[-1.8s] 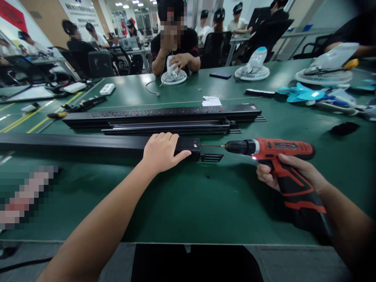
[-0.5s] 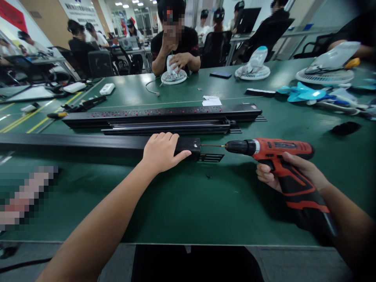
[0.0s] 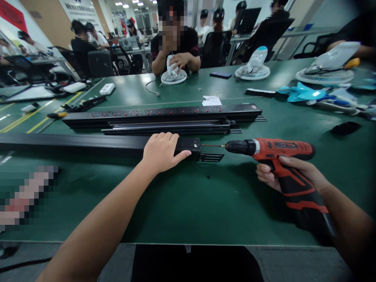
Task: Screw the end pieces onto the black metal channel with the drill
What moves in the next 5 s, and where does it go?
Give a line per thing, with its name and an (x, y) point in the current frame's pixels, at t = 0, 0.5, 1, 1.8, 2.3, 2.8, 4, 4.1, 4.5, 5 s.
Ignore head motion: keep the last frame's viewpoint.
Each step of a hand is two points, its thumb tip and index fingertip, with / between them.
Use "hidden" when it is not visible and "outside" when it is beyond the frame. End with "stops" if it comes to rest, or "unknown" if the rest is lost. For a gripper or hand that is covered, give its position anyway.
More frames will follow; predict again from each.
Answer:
right hand: (280, 159)/(264, 159) (279, 158)/(263, 158) (279, 158)/(265, 161) (279, 158)/(265, 160) (278, 158)/(264, 160) (278, 158)/(268, 165) (279, 157)/(269, 165) (280, 157)/(267, 163) (280, 157)/(267, 164) (279, 157)/(269, 168)

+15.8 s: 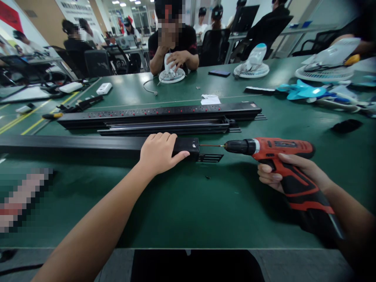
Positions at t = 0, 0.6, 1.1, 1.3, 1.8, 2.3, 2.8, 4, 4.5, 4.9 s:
right hand: (279, 155)/(269, 164) (279, 155)/(266, 163) (278, 155)/(266, 160) (279, 154)/(266, 159) (279, 154)/(265, 159) (278, 154)/(267, 159) (278, 154)/(266, 159) (279, 155)/(267, 160) (279, 154)/(267, 160) (280, 155)/(265, 157)

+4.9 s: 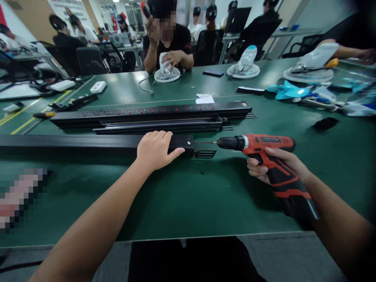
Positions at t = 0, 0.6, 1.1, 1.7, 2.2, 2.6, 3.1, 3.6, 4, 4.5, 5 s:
right hand: (266, 150)/(254, 152) (266, 150)/(253, 153) (266, 149)/(255, 154) (266, 150)/(255, 154) (266, 151)/(256, 160) (266, 150)/(256, 158) (266, 149)/(256, 157) (266, 149)/(255, 156) (266, 150)/(255, 157) (266, 150)/(256, 159) (266, 150)/(257, 162)

